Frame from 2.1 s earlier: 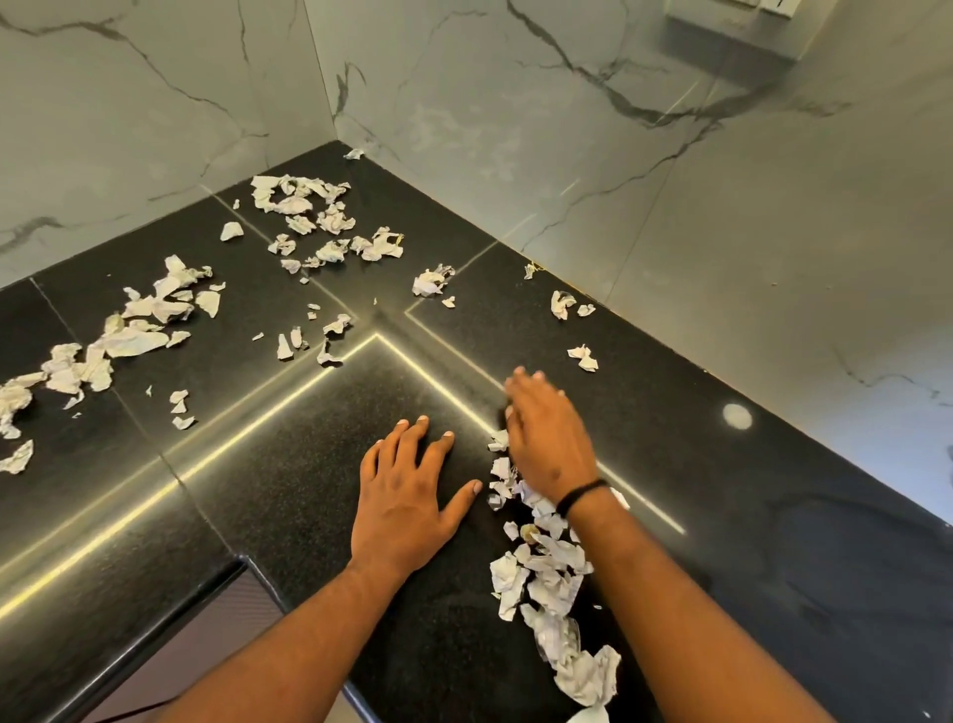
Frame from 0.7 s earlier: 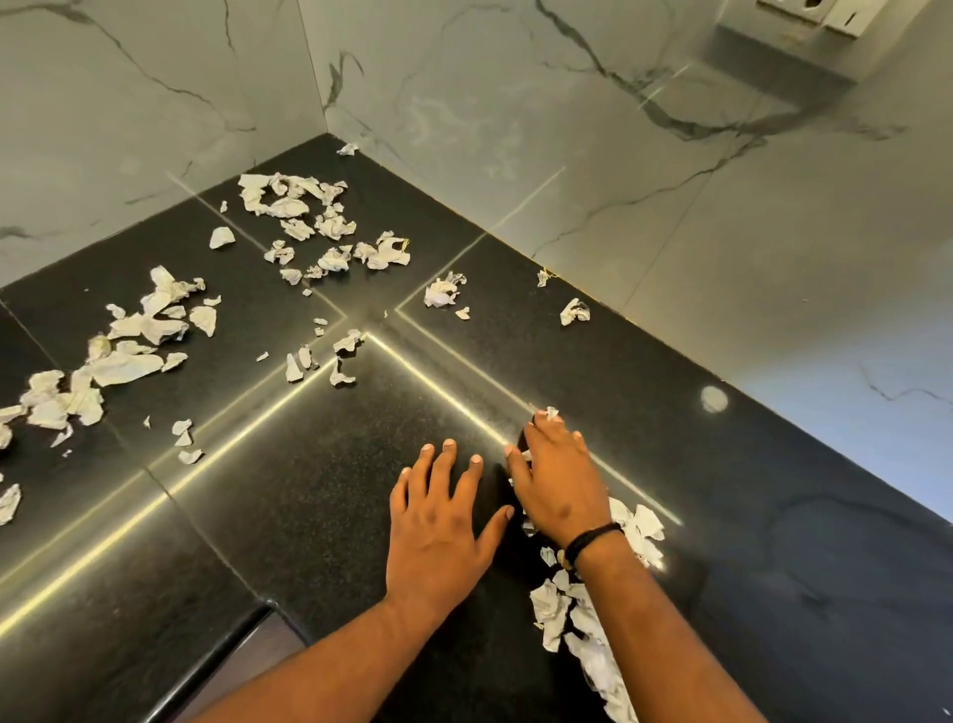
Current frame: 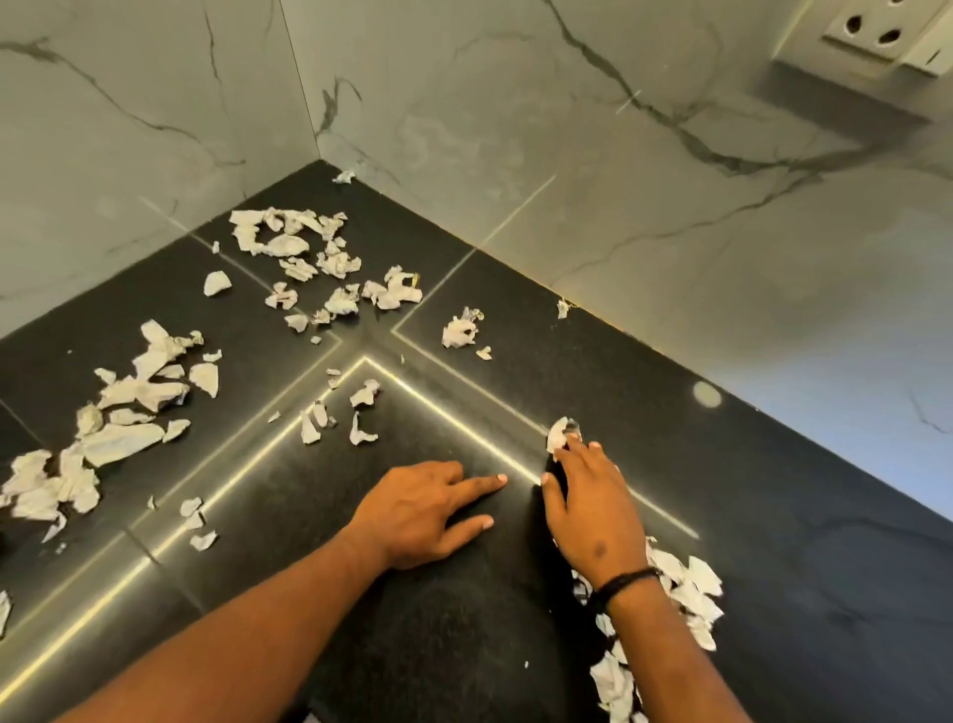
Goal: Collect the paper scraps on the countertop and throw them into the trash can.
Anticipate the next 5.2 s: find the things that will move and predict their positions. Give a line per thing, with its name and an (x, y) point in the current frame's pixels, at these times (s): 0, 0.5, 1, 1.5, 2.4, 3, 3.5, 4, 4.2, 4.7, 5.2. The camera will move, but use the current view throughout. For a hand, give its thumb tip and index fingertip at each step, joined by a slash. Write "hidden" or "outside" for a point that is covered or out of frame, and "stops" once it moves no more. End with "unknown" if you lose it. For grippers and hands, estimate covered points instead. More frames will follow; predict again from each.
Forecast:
tiny paper scrap: (563, 309) (563, 309) (561, 307) (521, 373) hidden hidden hidden hidden hidden hidden hidden
crumpled paper wad: (462, 328) (462, 328) (462, 328) (462, 328) (480, 353) (497, 424) (512, 488) stops
curved paper scrap: (360, 432) (360, 432) (360, 432) (360, 432) (360, 432) (360, 432) (360, 432) (358, 424) (404, 445) (453, 465) hidden
small twisted paper scrap: (365, 394) (365, 394) (365, 394) (365, 394) (365, 394) (365, 394) (365, 394) (365, 394) (365, 394) (372, 395) (463, 454)
left hand: (488, 515)/(500, 469) (462, 473)/(455, 442) (467, 476)/(459, 441) (465, 477)/(460, 445) (466, 477)/(459, 443) (464, 478)/(459, 445) (451, 473)/(435, 475) (331, 481)/(318, 491) stops
right hand: (547, 477)/(553, 449) (479, 413)/(487, 372) (524, 350)/(548, 316) (501, 412)/(509, 391) (467, 363)/(476, 366) (470, 396)/(476, 411) (464, 450)/(465, 454) (360, 477)/(353, 430) (392, 479)/(400, 475) (360, 448)/(355, 404) (374, 462)/(348, 423)

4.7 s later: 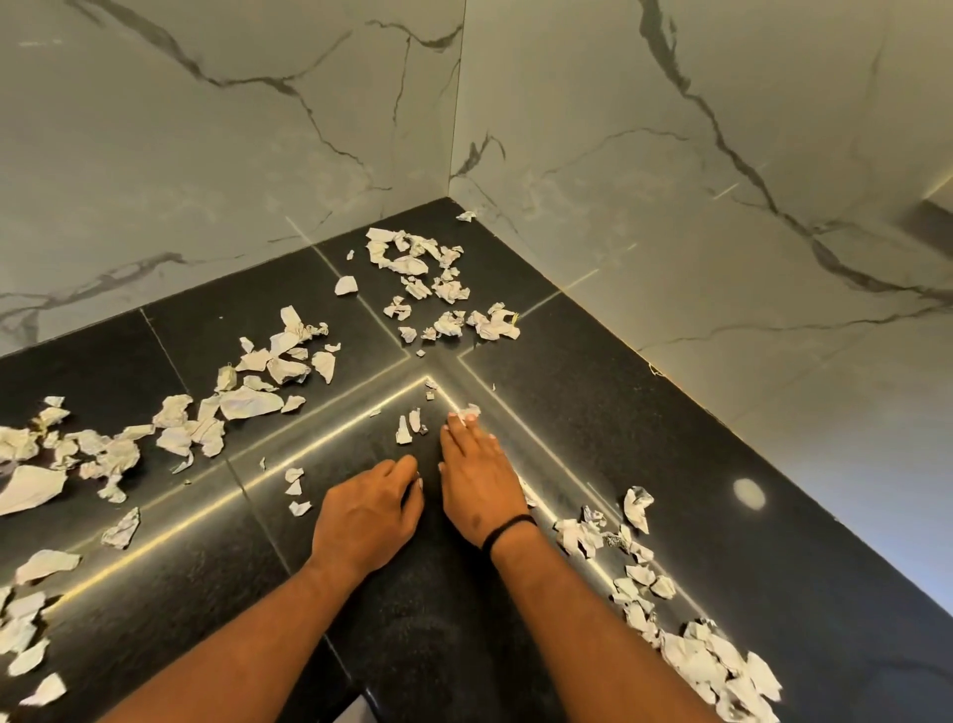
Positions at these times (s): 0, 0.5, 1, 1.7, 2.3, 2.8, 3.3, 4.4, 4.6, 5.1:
small twisted paper scrap: (469, 414) (554, 489) (554, 489) hidden hidden hidden hidden hidden hidden hidden
pair of narrow paper scraps: (410, 426) (410, 426) (501, 473) (497, 492) (497, 492) hidden hidden hidden hidden hidden
clump of paper scraps with yellow bit: (493, 322) (493, 322) (493, 322) (493, 322) (499, 344) (496, 408) (529, 440) (548, 473) (526, 476) hidden
right hand: (447, 461)/(448, 420) (460, 476)/(443, 434) (506, 518)/(485, 485) (503, 472)/(511, 457) (483, 385)/(502, 356) (472, 432)/(486, 413) (485, 478)/(501, 442) (521, 542)/(513, 534) (501, 497)/(514, 442) (550, 499)/(552, 474)

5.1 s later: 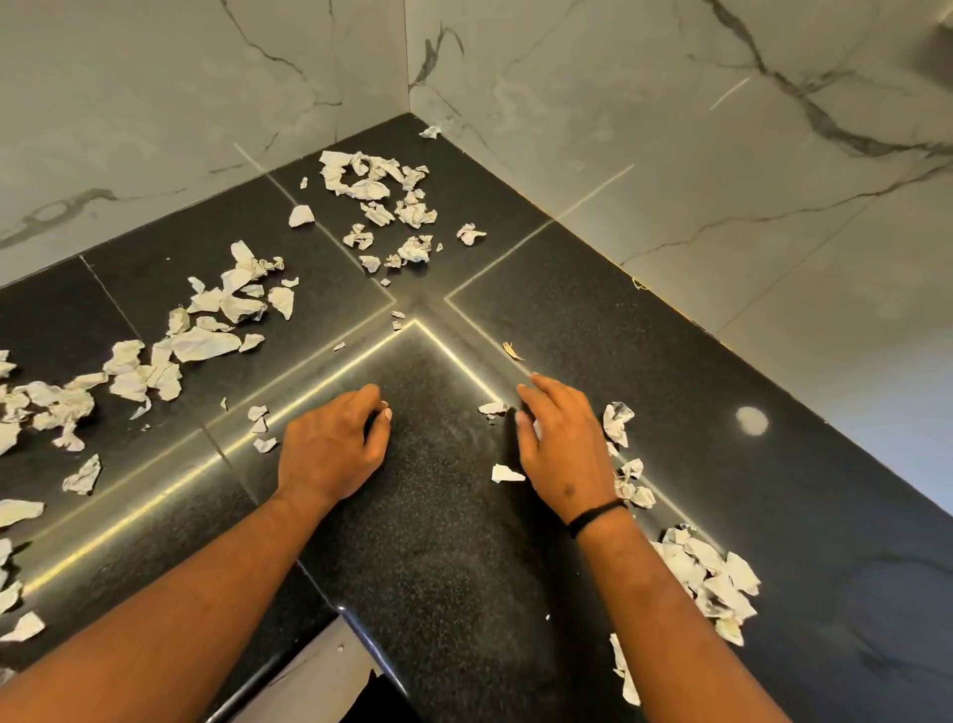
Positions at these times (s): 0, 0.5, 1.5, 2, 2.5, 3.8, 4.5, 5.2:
left hand: (383, 414)/(370, 422) (383, 411)/(369, 420) (385, 412)/(371, 418) (370, 374)/(359, 384) (333, 308)/(326, 313) stops
right hand: (524, 419)/(526, 394) (538, 489)/(526, 461) (466, 403)/(468, 375) (455, 369)/(483, 346) (473, 373)/(483, 357) (352, 302)/(352, 272) (353, 284)/(356, 251) (378, 282)/(378, 253)

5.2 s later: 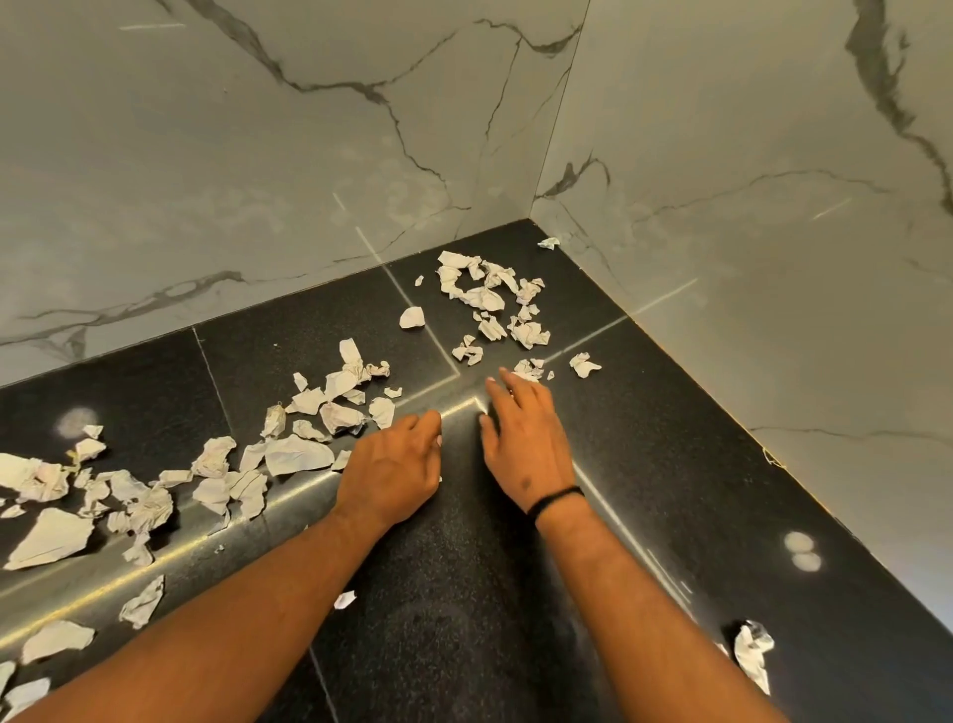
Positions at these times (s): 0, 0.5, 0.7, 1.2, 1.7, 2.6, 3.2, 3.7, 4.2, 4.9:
crumpled paper wad: (527, 371) (527, 371) (527, 371) (523, 409) (519, 423) (520, 484) hidden hidden hidden hidden
small folded paper scrap: (584, 365) (584, 365) (584, 365) (584, 365) (584, 365) (562, 432) (560, 459) hidden hidden hidden
ragged paper scrap: (468, 350) (468, 350) (468, 350) (468, 350) (468, 350) (468, 350) (468, 356) (510, 426) stops
crumpled paper scrap: (529, 334) (529, 334) (529, 334) (529, 334) (529, 334) (529, 334) (529, 334) (529, 334) (550, 375) hidden
right hand: (489, 416)/(494, 382) (500, 485)/(499, 470) (524, 434)/(524, 414) (509, 436)/(514, 411) (512, 440)/(514, 448) (561, 457)/(557, 447) (457, 396)/(470, 367) (513, 410)/(528, 391) (534, 399)/(538, 386) (513, 371)/(503, 365)

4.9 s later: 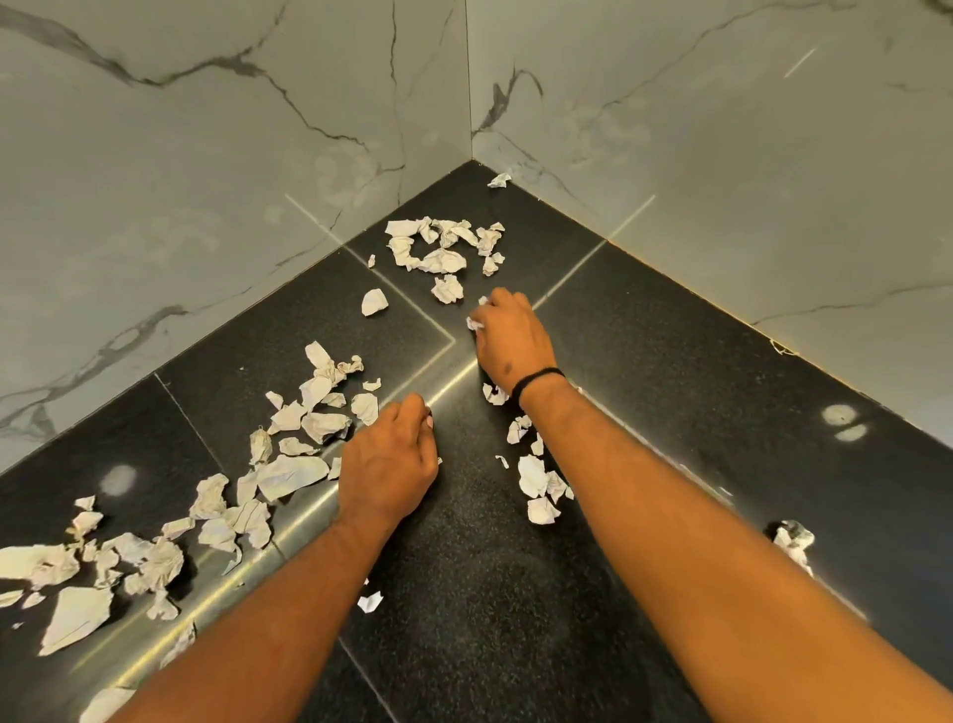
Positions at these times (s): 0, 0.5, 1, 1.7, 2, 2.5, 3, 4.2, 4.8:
creased paper scrap: (447, 289) (447, 289) (490, 326) hidden hidden hidden hidden hidden hidden
flat rounded paper scrap: (374, 303) (374, 303) (374, 303) (384, 298) (504, 380) (505, 397) (505, 397) (505, 397) hidden
small bunch of paper scraps: (490, 261) (490, 261) (490, 261) (490, 261) (490, 261) (491, 246) (495, 301) hidden hidden
angular paper scrap: hidden hidden hidden hidden (458, 235) (458, 235) (458, 235) (468, 241) (465, 363)
right hand: (490, 329)/(479, 326) (489, 342)/(488, 335) (480, 356)/(476, 349) (398, 332)/(376, 308) (513, 416)/(498, 404) (447, 287)/(495, 247) (493, 318)/(487, 314) (471, 290)/(478, 249) (479, 392)/(470, 382)

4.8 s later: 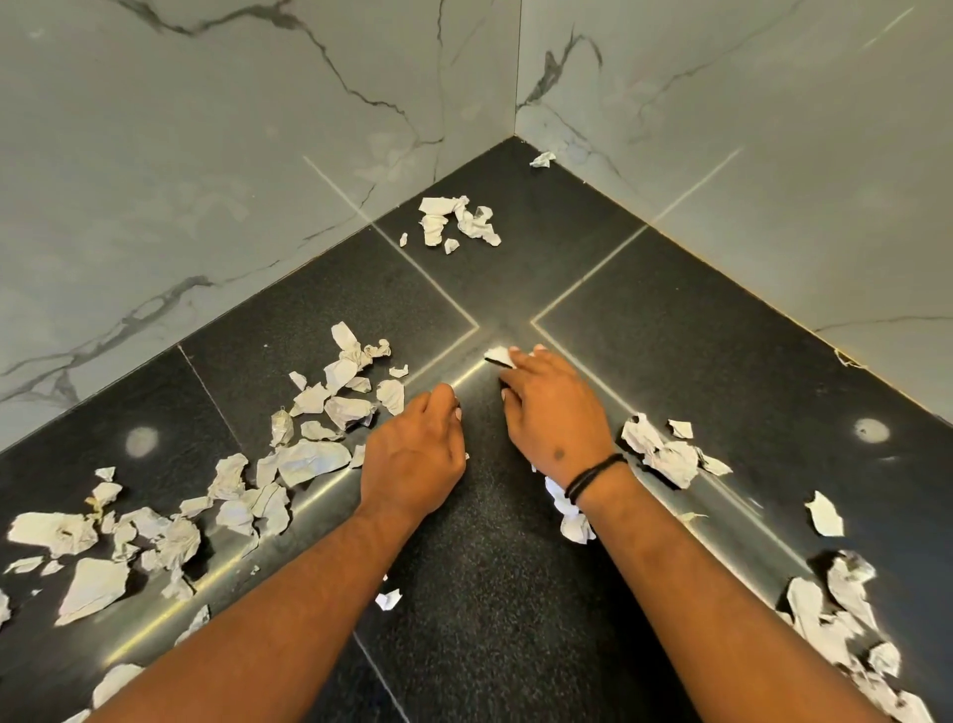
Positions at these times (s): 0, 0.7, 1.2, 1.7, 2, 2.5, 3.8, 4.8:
bunch of torn paper scraps: (479, 225) (485, 265) hidden hidden hidden hidden hidden hidden
bunch of torn paper scraps: (433, 230) (433, 230) (433, 230) (460, 264) (526, 338) hidden hidden hidden
folded paper strip: (439, 206) (439, 206) (439, 206) (439, 206) (439, 206) (434, 211) (531, 354) hidden
small pointed paper scrap: (542, 159) (542, 159) (542, 159) (542, 159) (542, 159) (542, 159) (528, 192) hidden
left hand: (452, 412)/(444, 418) (451, 412)/(443, 417) (451, 414)/(442, 420) (451, 415)/(441, 419) (450, 411)/(442, 418) (453, 414)/(443, 419) (453, 412)/(446, 420) (437, 439)/(443, 430)
right hand: (512, 387)/(502, 375) (484, 306)/(482, 268) (448, 287)/(448, 265) (423, 304)/(437, 273) (497, 366)/(512, 379) (432, 245)/(442, 209) (499, 224)/(519, 214) (538, 461)/(545, 464)

